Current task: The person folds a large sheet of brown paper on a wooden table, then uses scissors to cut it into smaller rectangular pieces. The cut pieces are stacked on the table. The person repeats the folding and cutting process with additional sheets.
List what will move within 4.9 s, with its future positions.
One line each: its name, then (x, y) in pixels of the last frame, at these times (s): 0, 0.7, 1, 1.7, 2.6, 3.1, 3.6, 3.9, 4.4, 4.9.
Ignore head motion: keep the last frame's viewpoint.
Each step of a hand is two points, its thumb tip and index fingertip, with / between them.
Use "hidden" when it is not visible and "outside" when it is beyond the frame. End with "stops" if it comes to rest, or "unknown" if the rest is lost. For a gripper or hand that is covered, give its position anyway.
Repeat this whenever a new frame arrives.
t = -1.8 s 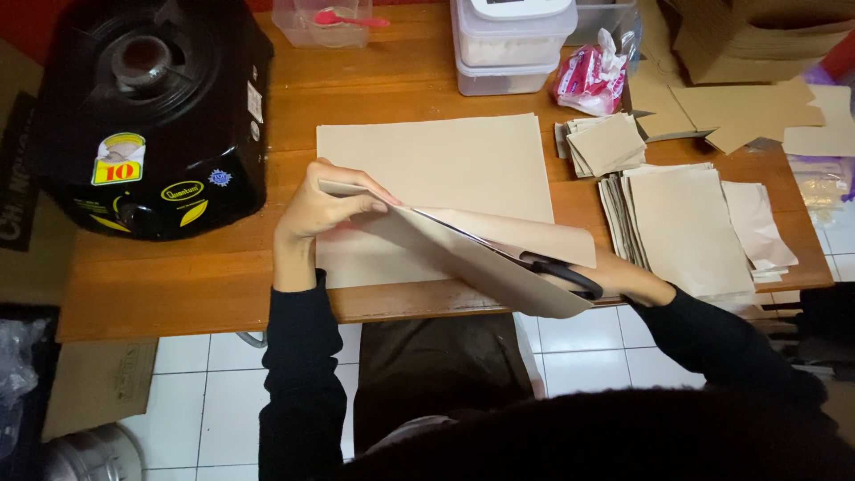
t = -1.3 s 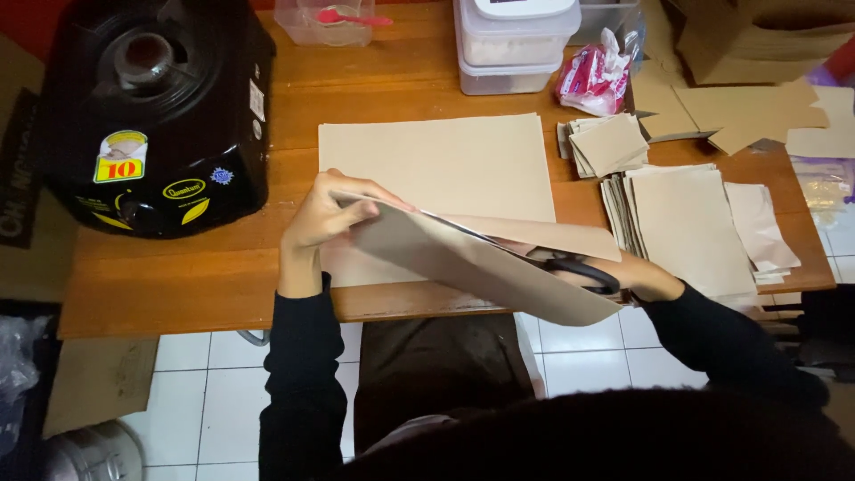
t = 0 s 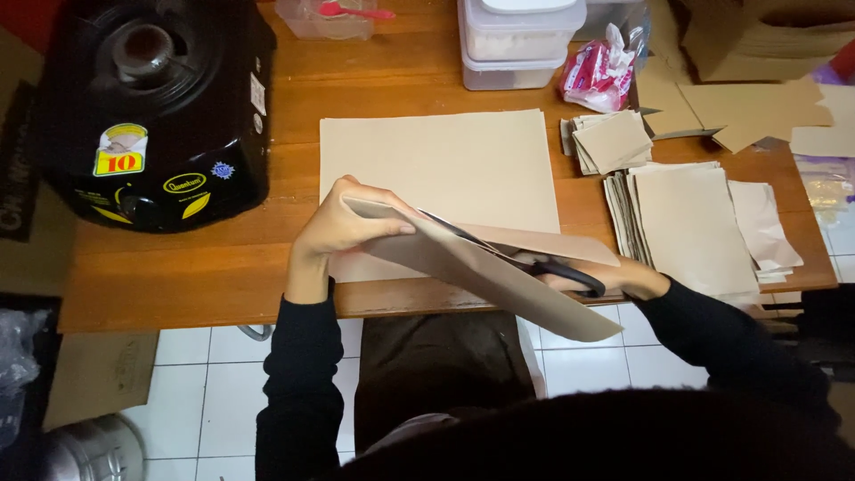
black-handled scissors: (514, 261) (500, 256) (500, 259) (493, 254) (488, 245) (476, 237) (574, 168) (578, 181) (555, 182) (558, 188)
brown paper sheet: (468, 267) (462, 270) (456, 272) (457, 274) (449, 265) (447, 270) (481, 253) (459, 243) (453, 224) (437, 203)
left hand: (415, 234)/(418, 223) (409, 237)/(411, 232) (408, 241)/(413, 236) (424, 245)/(428, 234) (447, 227)/(444, 221) (457, 230)/(457, 225) (424, 209)/(418, 207) (388, 202)/(378, 203) (372, 187)/(360, 193) (372, 165)/(357, 149)
right hand: (499, 295)/(501, 285) (502, 282)/(543, 291) (503, 284)/(547, 288) (495, 281)/(534, 287) (486, 275)/(524, 280) (471, 265)/(508, 277) (553, 196)/(555, 211) (574, 206)/(595, 196) (572, 189)/(583, 184) (506, 205)/(510, 198)

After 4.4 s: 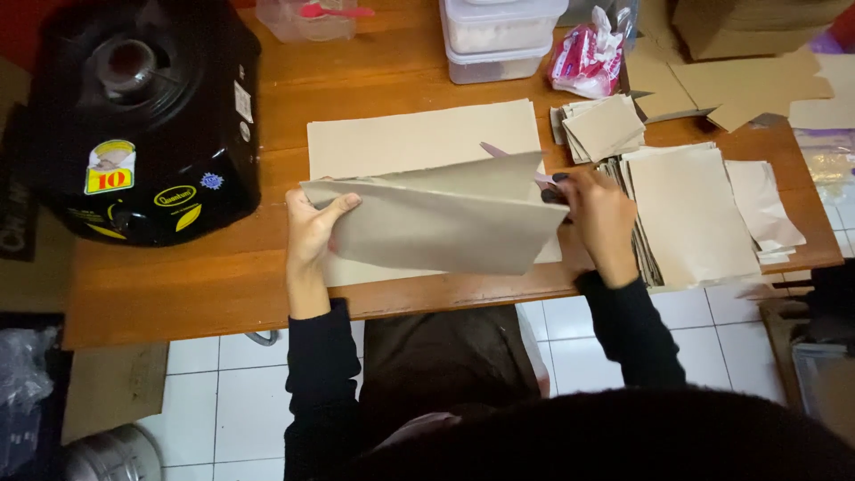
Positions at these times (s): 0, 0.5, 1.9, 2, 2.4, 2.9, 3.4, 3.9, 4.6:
brown paper sheet: (441, 227) (426, 205) (437, 242) (438, 239) (435, 209) stops
left hand: (357, 194)/(346, 200) (359, 170)/(343, 155) (375, 257)/(389, 254) (376, 266)/(392, 254) (384, 237)/(376, 254) (381, 227)/(379, 240) (417, 214)/(424, 190) (434, 220)/(435, 185) (434, 220)/(436, 184)
right hand: (561, 186)/(571, 180) (496, 205)/(500, 197) (492, 273)/(472, 274) (491, 270)/(479, 272) (488, 229)/(500, 237) (482, 216)/(496, 225) stops

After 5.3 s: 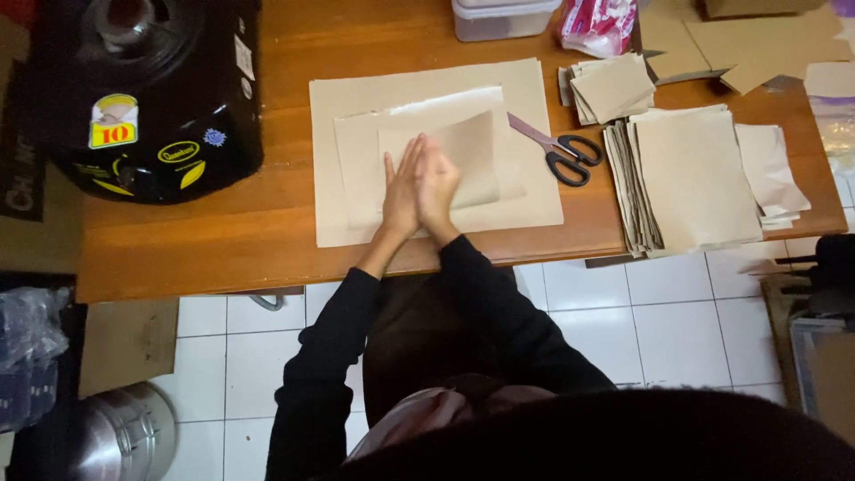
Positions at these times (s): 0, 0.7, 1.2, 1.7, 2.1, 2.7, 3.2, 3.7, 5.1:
black-handled scissors: (552, 144) (552, 144) (552, 144) (552, 144) (552, 144) (552, 153) (555, 201) (491, 228) (493, 214)
brown paper sheet: (444, 167) (443, 173) (437, 168) (442, 154) (446, 182) (419, 134) (396, 113) (392, 118) (387, 136)
left hand: (419, 185)/(424, 143) (396, 175)/(397, 149) (399, 171)/(374, 140) (400, 162)/(365, 129) (448, 179)/(430, 165) (421, 141)/(395, 151) (400, 122)/(414, 118) (395, 130)/(406, 122) (401, 144)/(387, 122)
right hand: (431, 138)/(422, 166) (522, 137)/(510, 162) (478, 187)/(493, 192) (457, 175)/(466, 164) (486, 147)/(497, 151) (566, 178)/(589, 158) (548, 243)/(562, 209) (491, 256)/(487, 256) (490, 238)/(510, 247)

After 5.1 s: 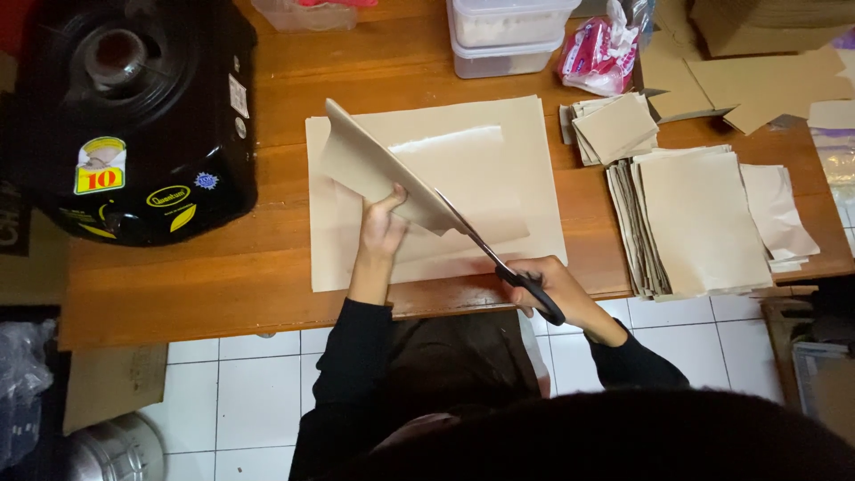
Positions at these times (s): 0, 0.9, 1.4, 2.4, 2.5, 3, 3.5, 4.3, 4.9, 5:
black-handled scissors: (500, 265) (498, 265) (496, 262) (493, 261) (494, 259) (493, 254) (491, 256) (513, 277) (493, 283) (491, 283)
brown paper sheet: (387, 174) (393, 180) (400, 181) (404, 185) (405, 184) (416, 188) (416, 186) (442, 260) (441, 298) (440, 301)
left hand: (402, 182)/(387, 159) (414, 192)/(396, 166) (417, 197)/(401, 174) (428, 199)/(406, 170) (429, 200)/(409, 172) (434, 203)/(413, 174) (433, 203)/(416, 178) (411, 243)/(418, 241) (409, 254)/(413, 260) (410, 257)/(413, 262)
right hand: (499, 299)/(518, 302) (498, 299)/(522, 306) (491, 290)/(510, 300) (485, 288)/(506, 296) (486, 285)/(507, 296) (488, 281)/(515, 290) (475, 276)/(505, 291) (520, 312)/(555, 304) (502, 315)/(531, 306) (499, 317)/(529, 310)

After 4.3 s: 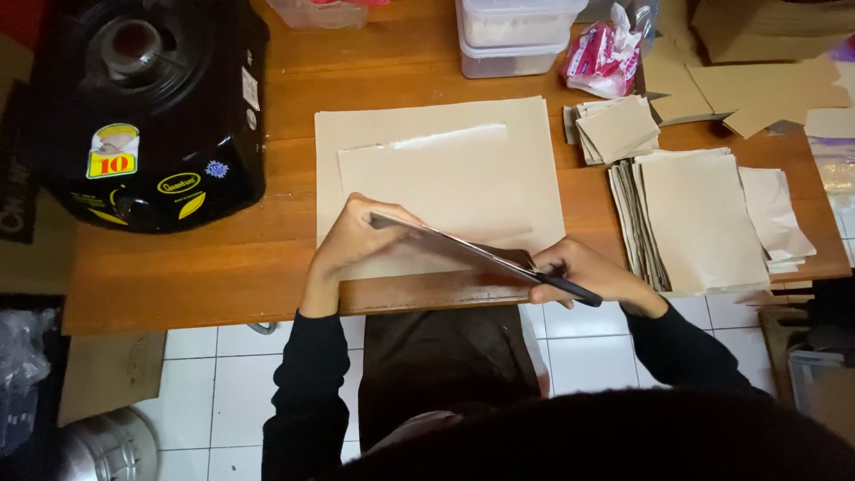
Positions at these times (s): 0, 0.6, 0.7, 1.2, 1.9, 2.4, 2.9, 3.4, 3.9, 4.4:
black-handled scissors: (516, 269) (499, 272) (498, 271) (477, 274) (476, 270) (564, 196) (556, 208) stops
brown paper sheet: (448, 250) (445, 286) (445, 290) (450, 304) (458, 305) (454, 277) (416, 229) (427, 220) (440, 209) (443, 211)
left hand: (418, 233)/(424, 231) (416, 243)/(419, 249) (416, 246)/(419, 250) (422, 255)/(427, 260) (445, 258)/(449, 264) (431, 245)/(432, 247) (392, 215)/(384, 221) (408, 194)/(386, 196) (411, 195)/(399, 194) (384, 181)/(389, 176)
right hand: (523, 303)/(556, 296) (504, 306)/(533, 299) (502, 307)/(531, 301) (477, 309)/(515, 306) (479, 306)/(515, 300) (546, 218)/(574, 214) (564, 227)/(584, 205) (489, 222)/(512, 183) (477, 246)/(476, 241) (490, 217)/(495, 208)

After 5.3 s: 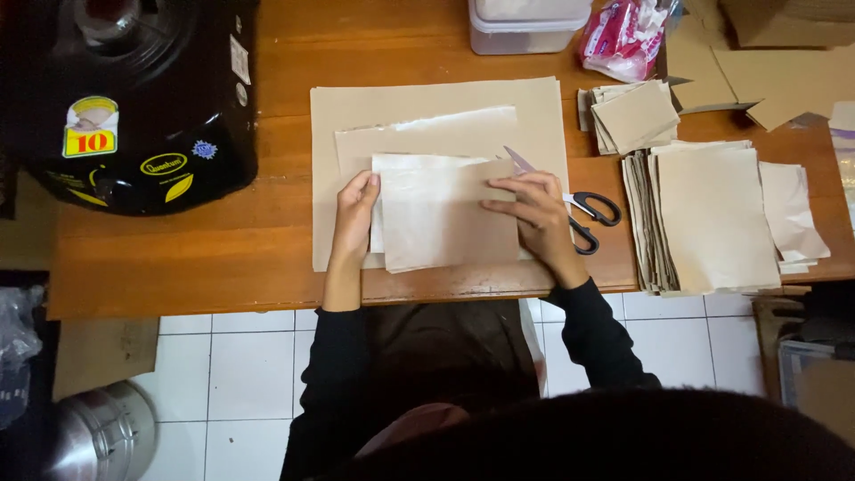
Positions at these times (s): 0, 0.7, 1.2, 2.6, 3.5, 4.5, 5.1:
brown paper sheet: (441, 211) (430, 192) (439, 204) (730, 230) (726, 223) stops
brown paper sheet with glossy edge: (427, 139) (427, 139) (427, 139) (427, 139) (427, 139) (437, 203) (459, 191)
left hand: (371, 177)/(379, 172) (387, 187)/(361, 164) (383, 192)/(380, 192) (704, 240)/(683, 213) (356, 178)/(351, 159) (364, 157)/(336, 134) (341, 132)/(329, 126)
right hand: (501, 199)/(484, 206) (524, 191)/(540, 150) (479, 209)/(489, 190) (732, 289)/(740, 292) (543, 187)/(557, 169) (502, 147)/(523, 120) (550, 127)/(550, 129)

